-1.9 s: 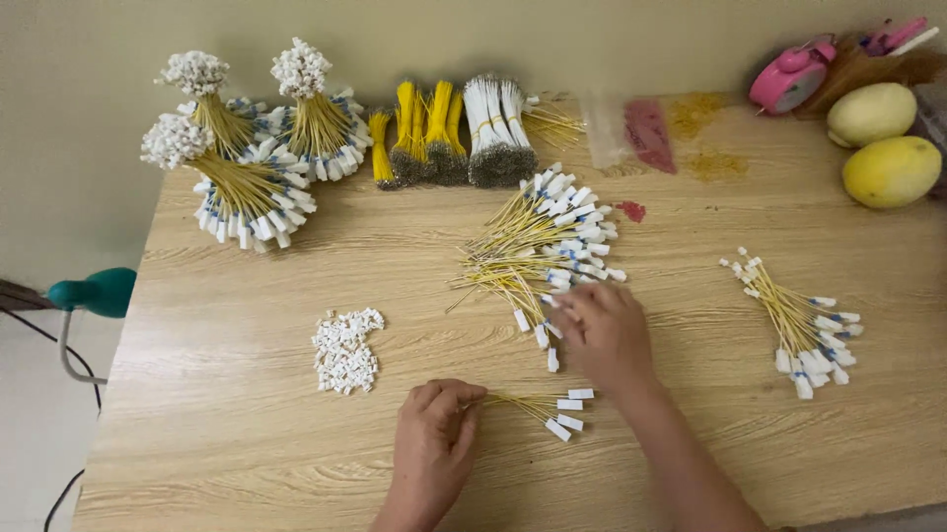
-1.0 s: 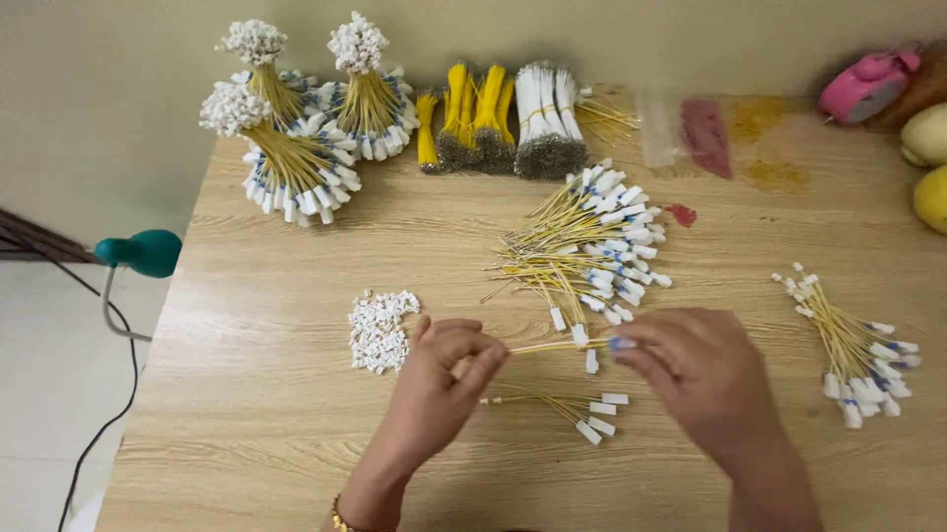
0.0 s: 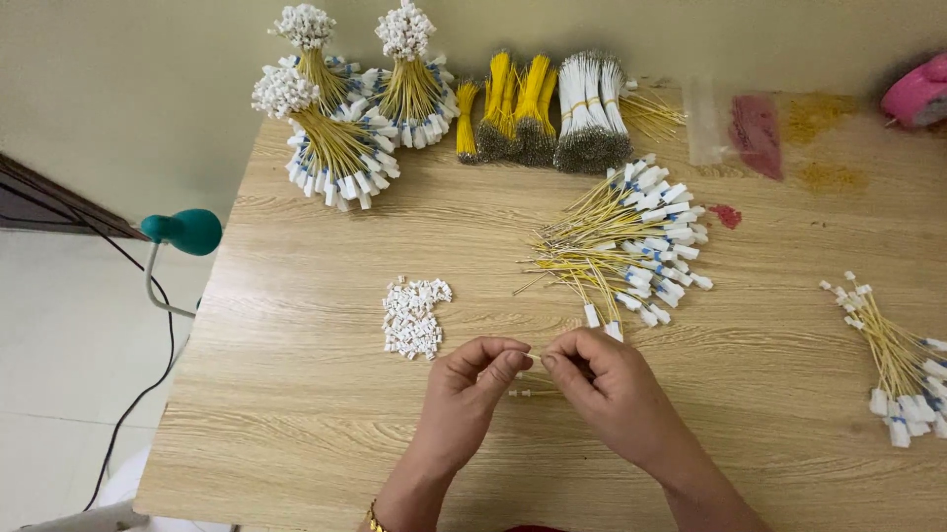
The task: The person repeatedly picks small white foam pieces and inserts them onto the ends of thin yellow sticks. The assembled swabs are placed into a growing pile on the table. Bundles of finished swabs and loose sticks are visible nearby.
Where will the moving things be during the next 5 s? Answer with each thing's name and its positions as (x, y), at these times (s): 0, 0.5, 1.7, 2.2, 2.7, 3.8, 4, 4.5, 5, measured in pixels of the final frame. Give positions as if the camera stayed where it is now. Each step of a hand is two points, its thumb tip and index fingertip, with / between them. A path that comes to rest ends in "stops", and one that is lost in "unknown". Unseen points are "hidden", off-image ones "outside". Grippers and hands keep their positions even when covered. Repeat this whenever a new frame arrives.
yellow stick with white tip: (545, 359) (535, 354) (525, 366) (536, 370) (541, 370) (562, 380) (561, 382) (563, 385) (547, 384)
small white piece: hidden hidden hidden hidden (455, 364) (526, 376) stops
left hand: (516, 358)/(526, 351) (515, 353)/(524, 359) (506, 366)/(511, 364) (428, 362)/(417, 359) (456, 367)/(448, 362) (514, 377)/(523, 370) stops
right hand: (550, 363)/(554, 365) (546, 359)/(542, 359) (535, 371)/(538, 372) (535, 373)/(538, 378) (538, 374)/(540, 380) (543, 381)/(552, 387) (538, 384)/(550, 382) stops

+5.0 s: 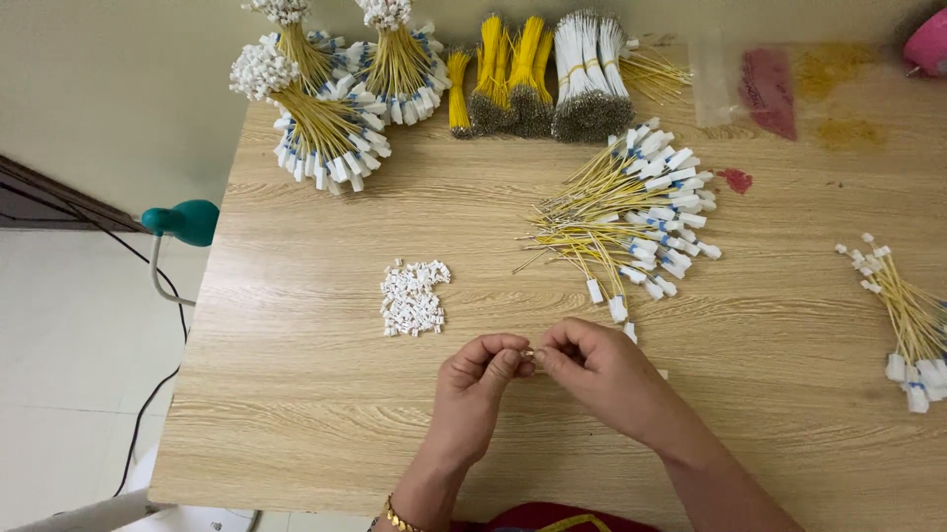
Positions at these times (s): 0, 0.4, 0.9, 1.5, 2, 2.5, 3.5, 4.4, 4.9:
yellow stick with white tip: (545, 356) (549, 357) (604, 382) (604, 382) hidden hidden hidden hidden hidden
yellow stick with white tip: (617, 285) (617, 285) (617, 285) (641, 291) (650, 324) (604, 332) (534, 335) (536, 335) (535, 344)
left hand: (512, 353)/(524, 345) (525, 361)/(534, 355) (551, 363)/(545, 338) (548, 393)/(547, 380) (622, 344)/(611, 286) (529, 347)/(530, 346) (524, 340)/(528, 337) (507, 335)/(522, 332) (513, 342)/(520, 341)
right hand: (541, 356)/(544, 359) (544, 362)/(545, 365) (584, 311)/(606, 289) (642, 314)/(657, 308) (657, 340)/(684, 295) (646, 340)/(661, 289) (541, 345)/(541, 337) (546, 339)/(542, 339) (543, 349)/(544, 352)

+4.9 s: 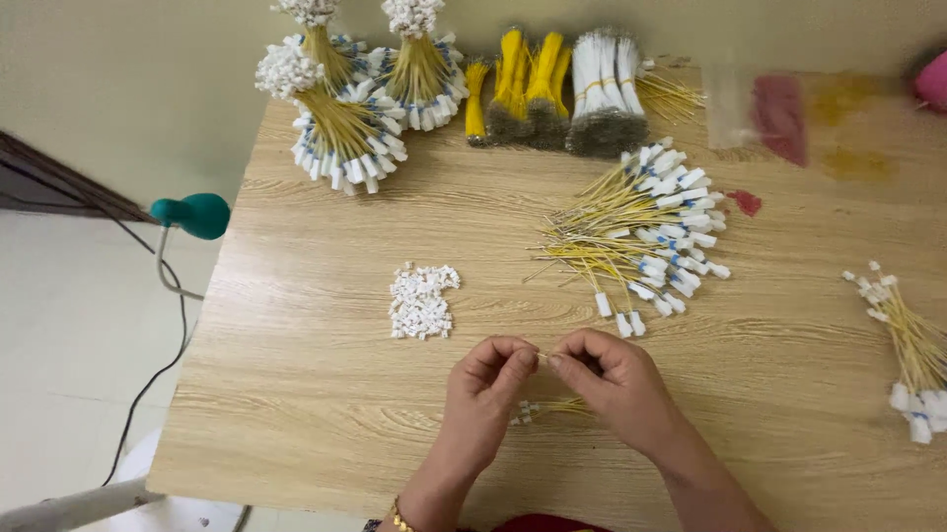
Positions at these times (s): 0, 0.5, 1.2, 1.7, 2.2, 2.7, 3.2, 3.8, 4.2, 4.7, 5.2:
yellow stick with white tip: (550, 358) (557, 356) (555, 359) (572, 373) (574, 376) (573, 381) (568, 381) (603, 404) hidden hidden hidden
yellow stick with white tip: (592, 275) (592, 275) (592, 275) (592, 275) (592, 275) (592, 275) (592, 275) (587, 274) (612, 343) (604, 336) (551, 354)
small white piece: hidden hidden (496, 351) (533, 368) (534, 371) (537, 375) hidden hidden hidden hidden hidden
left hand: (527, 355)/(534, 355) (453, 342)/(439, 335) (492, 355)/(486, 353) (524, 377)/(527, 361) (524, 378)/(529, 364) (525, 381)/(530, 369) (531, 389)/(537, 384) (531, 391)/(534, 370) (602, 360)/(607, 325) (534, 362)/(533, 361) (535, 368)/(536, 359)
right hand: (557, 363)/(557, 366) (559, 362)/(558, 361) (555, 361)/(557, 369) (559, 375)/(561, 381) (553, 377)/(558, 380) (548, 388)/(562, 382) (551, 388)/(555, 383) (603, 308)/(620, 302) (634, 358)/(642, 347) (677, 322)/(686, 313) (555, 360)/(554, 345)

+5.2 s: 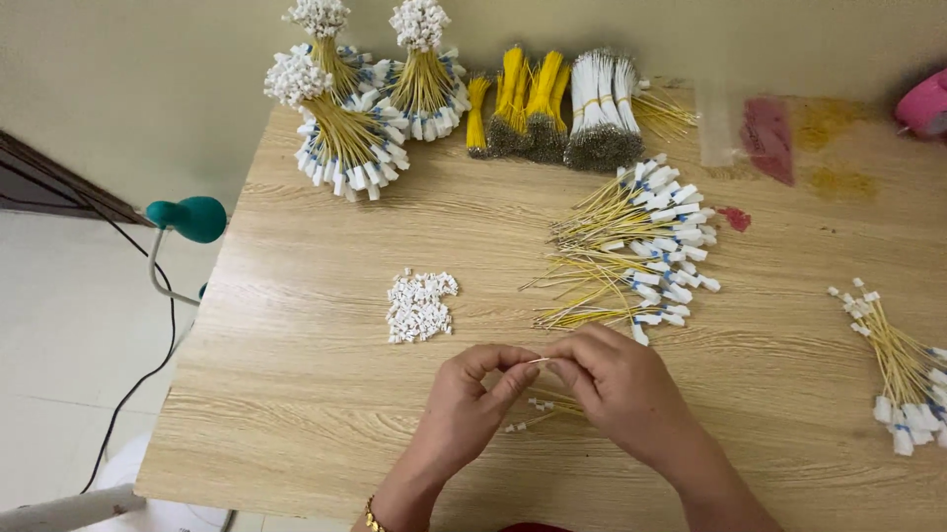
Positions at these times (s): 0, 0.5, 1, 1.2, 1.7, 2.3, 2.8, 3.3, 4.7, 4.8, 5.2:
yellow stick with white tip: (549, 361) (545, 360) (550, 360) (549, 365) (547, 365) (556, 366) (557, 373) (574, 383) (574, 390) (572, 390) (612, 415)
left hand: (533, 374)/(534, 366) (533, 369)/(531, 362) (520, 362)/(528, 355) (521, 361)/(527, 363) (501, 363)/(508, 362) (461, 330)/(456, 332) (510, 362)/(516, 356) (516, 374)/(526, 363) (531, 388)/(538, 383) (531, 387)/(538, 385) (537, 387)/(536, 376)
right hand: (554, 367)/(553, 351) (546, 367)/(549, 356) (551, 366)/(553, 367) (549, 368)/(551, 371) (551, 369)/(555, 372) (554, 367)/(560, 380) (555, 377)/(559, 384) (557, 381)/(559, 386) (554, 388)/(561, 390) (553, 391)/(563, 391) (636, 357)/(651, 344)

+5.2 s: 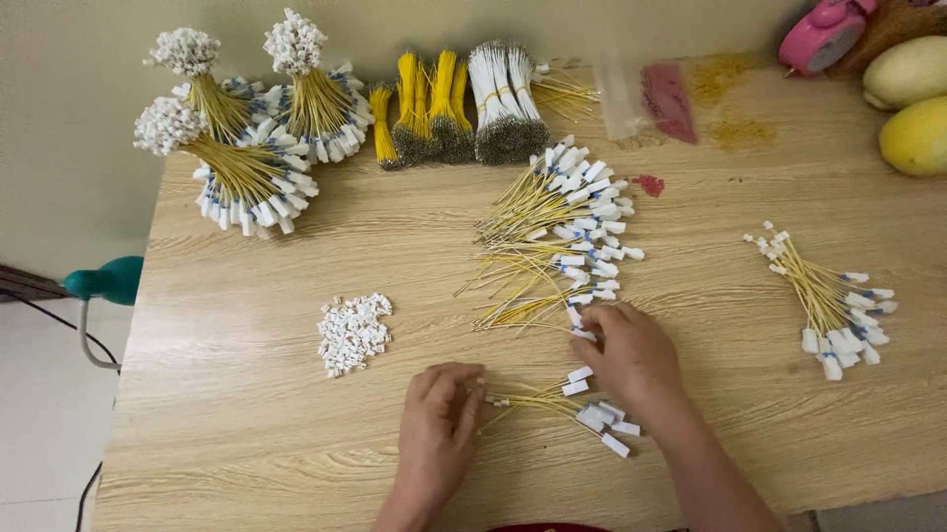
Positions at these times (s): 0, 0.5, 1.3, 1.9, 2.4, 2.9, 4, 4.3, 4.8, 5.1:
yellow stick with white tip: (550, 327) (556, 332) (518, 357) (490, 360) (489, 365) (481, 377) (489, 374) stops
small white piece: hidden hidden hidden hidden hidden hidden (425, 374) (470, 375) (471, 372) (479, 378)
left hand: (481, 391)/(479, 380) (517, 368)/(511, 337) (476, 375)/(480, 373) (453, 367)/(467, 356) (456, 369)/(466, 365) (456, 382)/(454, 380) (422, 378)/(421, 372) (461, 379)/(463, 370) (459, 375)/(466, 365) (467, 382)/(474, 371)
right hand: (575, 341)/(588, 325) (595, 344)/(594, 324) (549, 362)/(549, 332) (493, 364)/(499, 367) (495, 368)/(496, 373) (496, 382)/(496, 376) (488, 377)/(494, 385) (496, 380)/(498, 386) stops

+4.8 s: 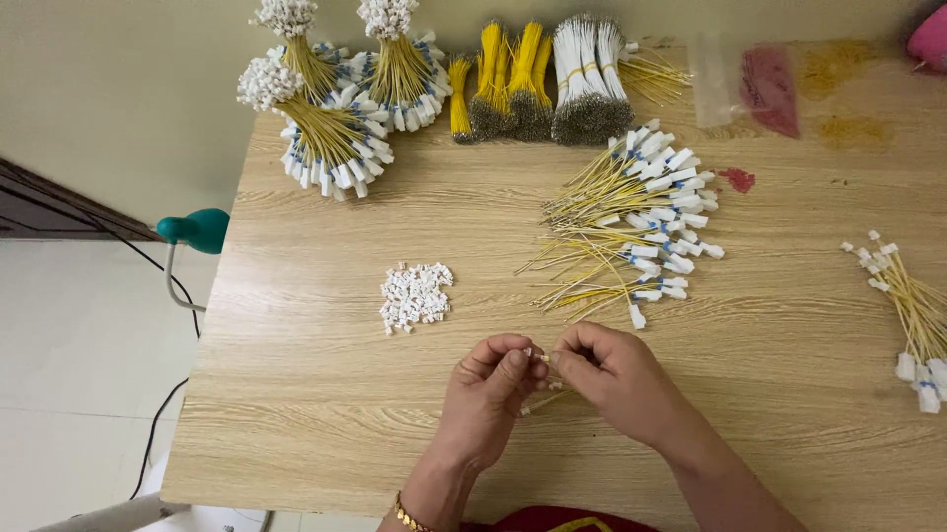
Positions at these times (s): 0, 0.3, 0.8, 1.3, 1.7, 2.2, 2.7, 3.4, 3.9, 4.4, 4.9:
yellow stick with white tip: (555, 359) (555, 359) (558, 361) (577, 366) (575, 364) (592, 395) hidden hidden hidden hidden hidden
yellow stick with white tip: (618, 273) (618, 273) (618, 273) (618, 273) (618, 273) (612, 281) (617, 293) (567, 313) (545, 314) (544, 323) (550, 337)
small white piece: (530, 352) (538, 358) (538, 361) (546, 363) hidden hidden hidden hidden hidden hidden hidden
left hand: (518, 352)/(526, 344) (525, 361)/(533, 350) (525, 362)/(535, 351) (532, 367)/(541, 359) (535, 368)/(542, 358) (532, 373)/(536, 363) (564, 352)/(553, 316) (538, 328)/(543, 335) (524, 320)/(530, 316) (526, 327)/(530, 330) (442, 322)/(443, 308)
right hand: (559, 359)/(562, 369) (560, 359)/(561, 369) (558, 362)/(562, 373) (560, 368)/(565, 371) (555, 364)/(560, 372) (616, 330)/(630, 322) (652, 320)/(670, 309) (590, 332)/(594, 302) (554, 319)/(557, 321) (551, 330)/(548, 323) (549, 343)/(552, 344)

